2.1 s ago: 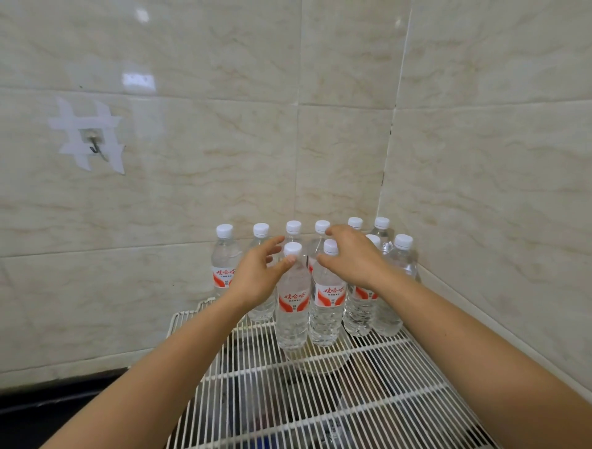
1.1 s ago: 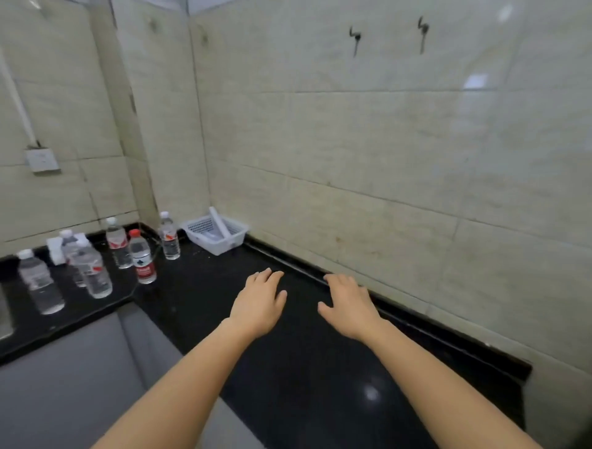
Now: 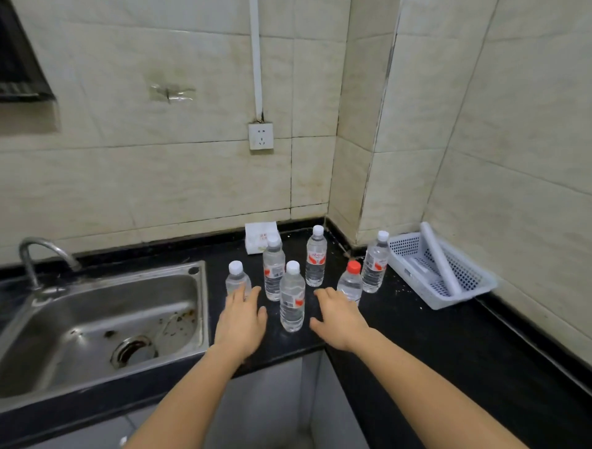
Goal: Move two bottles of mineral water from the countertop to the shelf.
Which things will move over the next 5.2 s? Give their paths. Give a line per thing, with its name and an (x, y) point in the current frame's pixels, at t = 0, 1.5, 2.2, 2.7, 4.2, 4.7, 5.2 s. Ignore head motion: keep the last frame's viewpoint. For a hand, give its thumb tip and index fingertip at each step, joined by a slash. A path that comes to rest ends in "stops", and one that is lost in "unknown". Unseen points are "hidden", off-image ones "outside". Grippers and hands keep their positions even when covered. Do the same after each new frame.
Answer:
white-capped water bottle: (238, 282) (263, 312) outside hidden hidden hidden hidden
white-capped water bottle: (292, 298) (313, 332) hidden hidden hidden hidden hidden
left hand: (262, 305)/(256, 283) (272, 287)/(264, 284) unknown
right hand: (310, 318)/(315, 293) (312, 304)/(326, 307) unknown

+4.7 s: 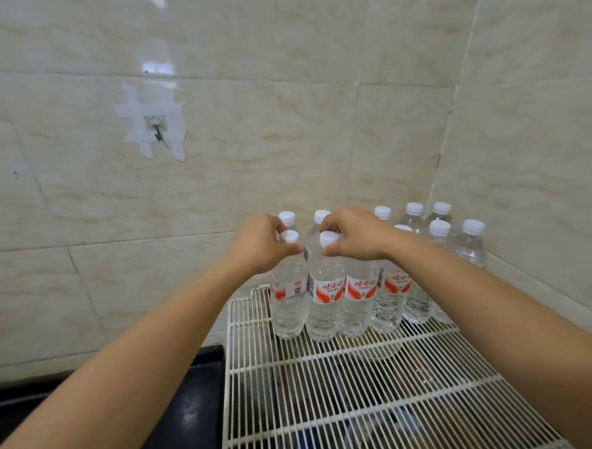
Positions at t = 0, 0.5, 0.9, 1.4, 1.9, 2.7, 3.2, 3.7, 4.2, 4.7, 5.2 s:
left hand: (303, 246)/(286, 239) (302, 243)/(294, 228) (298, 249)/(292, 227) (296, 250)/(294, 226) (274, 260)/(265, 231) unknown
right hand: (321, 249)/(321, 240) (325, 249)/(330, 246) (324, 249)/(330, 243) (325, 247)/(331, 244) (304, 235)/(301, 213) outside unknown

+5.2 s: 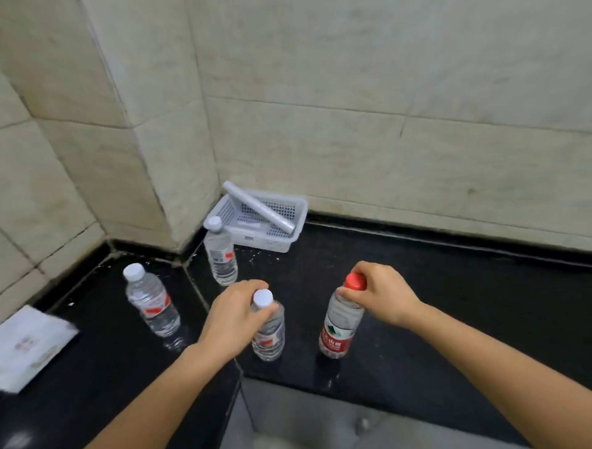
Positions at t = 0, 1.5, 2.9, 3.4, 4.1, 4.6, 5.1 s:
white-capped water bottle: (267, 327) outside outside outside outside outside outside
red-capped water bottle: (342, 318) outside outside outside outside outside outside
left hand: (273, 304)/(266, 294) outside outside outside outside outside outside
right hand: (337, 290)/(354, 286) outside outside outside outside outside outside

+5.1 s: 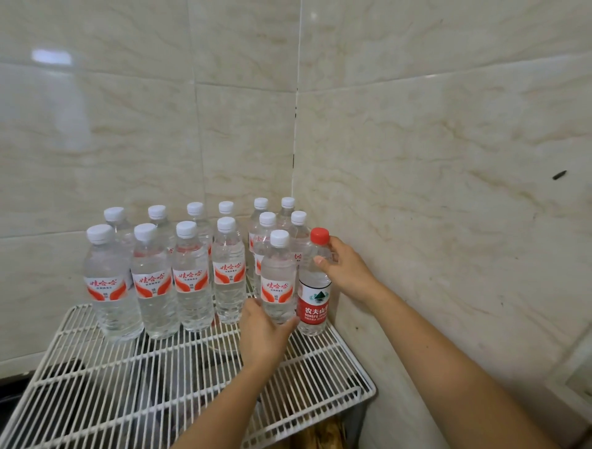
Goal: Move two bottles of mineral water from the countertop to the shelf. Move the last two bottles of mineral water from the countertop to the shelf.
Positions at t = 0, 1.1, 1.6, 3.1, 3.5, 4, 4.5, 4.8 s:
left hand: (299, 315)/(264, 299) (298, 322)/(269, 295) (197, 331)/(184, 305) unknown
right hand: (314, 258)/(313, 238) (305, 260)/(314, 240) (256, 253)/(253, 235) unknown

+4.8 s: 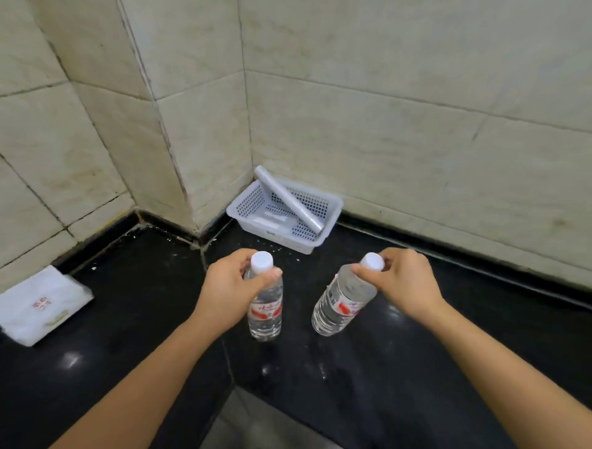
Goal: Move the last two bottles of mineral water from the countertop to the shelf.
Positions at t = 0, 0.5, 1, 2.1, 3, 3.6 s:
white-capped water bottle: (265, 298) outside hidden hidden hidden outside
white-capped water bottle: (345, 297) outside hidden hidden hidden hidden
left hand: (278, 273)/(270, 262) outside unknown
right hand: (352, 265)/(377, 276) outside unknown

